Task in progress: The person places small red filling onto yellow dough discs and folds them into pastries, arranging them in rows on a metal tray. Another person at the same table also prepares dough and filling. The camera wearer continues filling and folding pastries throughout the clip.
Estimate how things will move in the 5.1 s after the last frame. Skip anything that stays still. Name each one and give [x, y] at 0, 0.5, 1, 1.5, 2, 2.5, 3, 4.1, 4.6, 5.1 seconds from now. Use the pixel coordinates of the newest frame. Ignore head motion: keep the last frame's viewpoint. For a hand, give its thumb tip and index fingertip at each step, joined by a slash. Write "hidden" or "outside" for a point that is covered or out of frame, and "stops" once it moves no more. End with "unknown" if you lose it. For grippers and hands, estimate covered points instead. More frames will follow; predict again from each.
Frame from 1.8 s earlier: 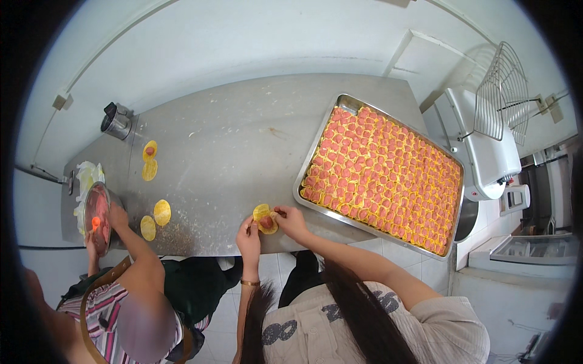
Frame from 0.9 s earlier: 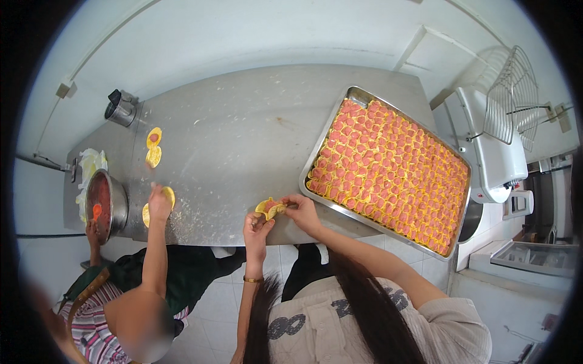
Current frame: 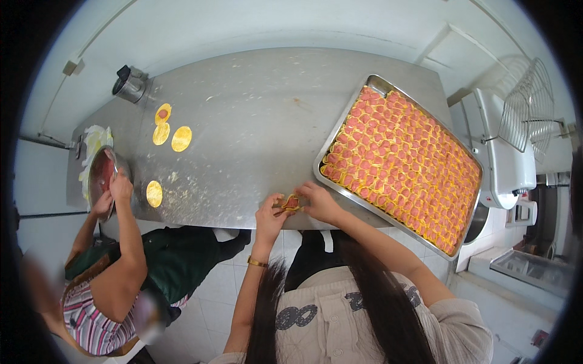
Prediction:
yellow dough wrapper with red filling: [291, 203] [281, 206] [276, 204] [277, 205] [277, 204] [292, 206] [285, 204] [374, 94] [378, 96] hidden
left hand: [287, 211]/[283, 199] [283, 211]/[279, 202] [286, 212]/[279, 202] [286, 211]/[280, 202] [284, 211]/[280, 201] [293, 210]/[288, 201] [289, 210]/[285, 201] [272, 209]/[267, 210] stops
right hand: [302, 204]/[296, 194] [288, 207]/[289, 200] [286, 210]/[284, 204] [287, 206]/[286, 201] [288, 208]/[284, 201] [301, 205]/[297, 201] [299, 205]/[292, 199] [383, 100]/[370, 97] [385, 101]/[375, 99] [379, 97]/[372, 97]

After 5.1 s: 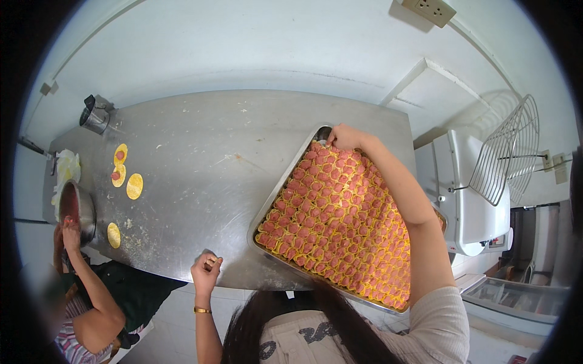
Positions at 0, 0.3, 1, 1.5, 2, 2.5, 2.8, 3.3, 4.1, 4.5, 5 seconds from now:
yellow dough wrapper with red filling: [118, 175] [118, 175] [118, 175] [118, 175] [121, 174] [137, 187] [107, 181] [131, 165] [209, 230] [214, 252] [213, 252]
left hand: [220, 260]/[215, 262] [220, 259]/[215, 261] [210, 246]/[208, 250] [135, 196]/[134, 199] [119, 179]/[121, 179] [134, 194]/[135, 180] [109, 183]/[105, 180] [136, 164]/[131, 163] [208, 225]/[213, 212] [211, 251]/[212, 241] [215, 248]/[214, 242]
right hand: [335, 146]/[327, 145] [335, 147]/[330, 147] [327, 145]/[330, 143] [342, 139]/[334, 135] [394, 195]/[389, 186] [264, 215]/[251, 207] [268, 232]/[256, 226] [286, 239]/[275, 231] [232, 224]/[230, 222] [235, 242]/[236, 237] [227, 245]/[227, 236]

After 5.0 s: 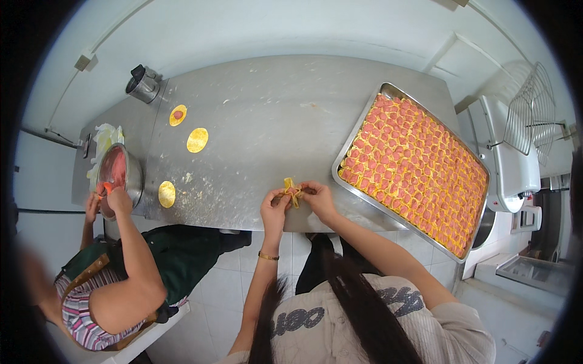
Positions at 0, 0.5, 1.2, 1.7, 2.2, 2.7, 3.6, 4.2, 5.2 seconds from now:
yellow dough wrapper with red filling: [291, 192] [298, 195] [302, 206] [308, 207] [307, 204] [307, 203] [386, 120] [385, 93] [390, 95]
left hand: [287, 195]/[285, 190] [292, 204]/[288, 197] [303, 213]/[298, 204] [307, 213]/[302, 202] [307, 210]/[304, 201] [306, 209]/[302, 200] [303, 190]/[299, 183] [347, 162]/[345, 152] [378, 148]/[376, 137]
right hand: [298, 193]/[298, 185] [309, 198]/[309, 186] [317, 207]/[311, 197] [318, 204]/[310, 196] [319, 205]/[310, 195] [318, 201]/[309, 196] [382, 133]/[375, 113] [388, 98]/[385, 100] [391, 102]/[388, 102]

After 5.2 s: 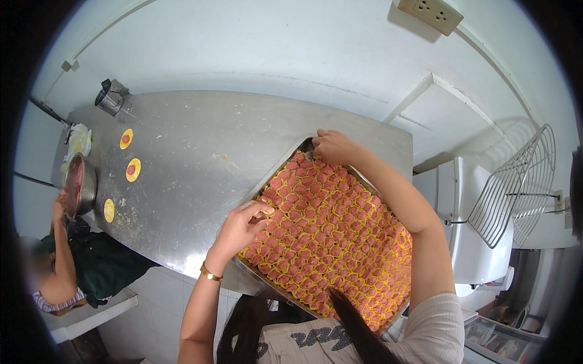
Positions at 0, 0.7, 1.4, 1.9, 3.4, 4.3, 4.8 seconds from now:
left hand: [268, 222]/[268, 210] [305, 155]/[310, 148] [315, 154]/[308, 155] [310, 154]/[303, 146] [259, 179]/[264, 175] [315, 150]/[316, 155] [308, 140]/[305, 141]
right hand: [323, 158]/[321, 157] [332, 147]/[323, 136] [390, 180]/[376, 169] [328, 157]/[314, 154] [318, 153]/[312, 153] [394, 184]/[382, 175] [410, 201]/[409, 187]

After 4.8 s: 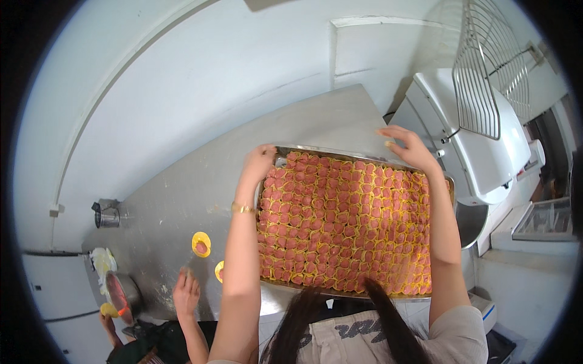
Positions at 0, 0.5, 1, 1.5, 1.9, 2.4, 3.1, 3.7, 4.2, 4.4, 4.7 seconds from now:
left hand: [271, 151]/[271, 153] [251, 200]/[253, 209] [253, 204]/[251, 215] [256, 210]/[255, 218] [256, 204]/[253, 215] [253, 208]/[254, 214] [262, 190]/[262, 189] [264, 195]/[264, 190] stops
right hand: [390, 145]/[382, 133] [451, 247]/[443, 248] [445, 256]/[438, 261] [437, 266]/[431, 269] [442, 266]/[436, 268] [453, 243]/[448, 250] [448, 220]/[456, 211] [326, 175]/[320, 163] [276, 169]/[275, 167] [277, 170]/[276, 169] [278, 172]/[274, 172]

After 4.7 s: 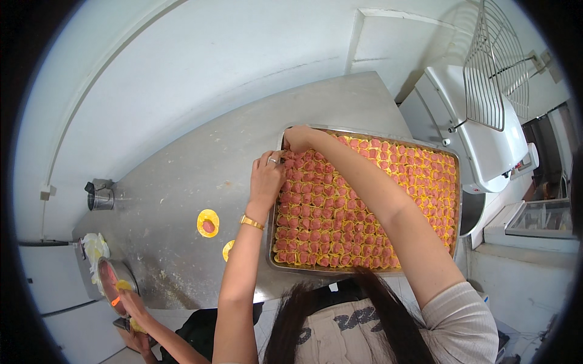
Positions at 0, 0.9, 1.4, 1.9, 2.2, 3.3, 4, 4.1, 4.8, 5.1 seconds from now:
left hand: [283, 171]/[282, 169] [272, 185]/[275, 175] [228, 260]/[223, 254] [235, 271]/[229, 268] [237, 274]/[231, 270] [239, 264]/[231, 264] [236, 256]/[231, 254] [237, 255]/[230, 251] [235, 251]/[233, 250] [238, 257]/[232, 254]
right hand: [295, 149]/[290, 150] [295, 148]/[294, 149] [292, 157]/[290, 152] [294, 152]/[291, 150] [299, 146]/[298, 145] [295, 153]/[293, 155] [250, 236]/[248, 231] [249, 236]/[248, 232] [241, 240]/[238, 233] [247, 247]/[243, 240]

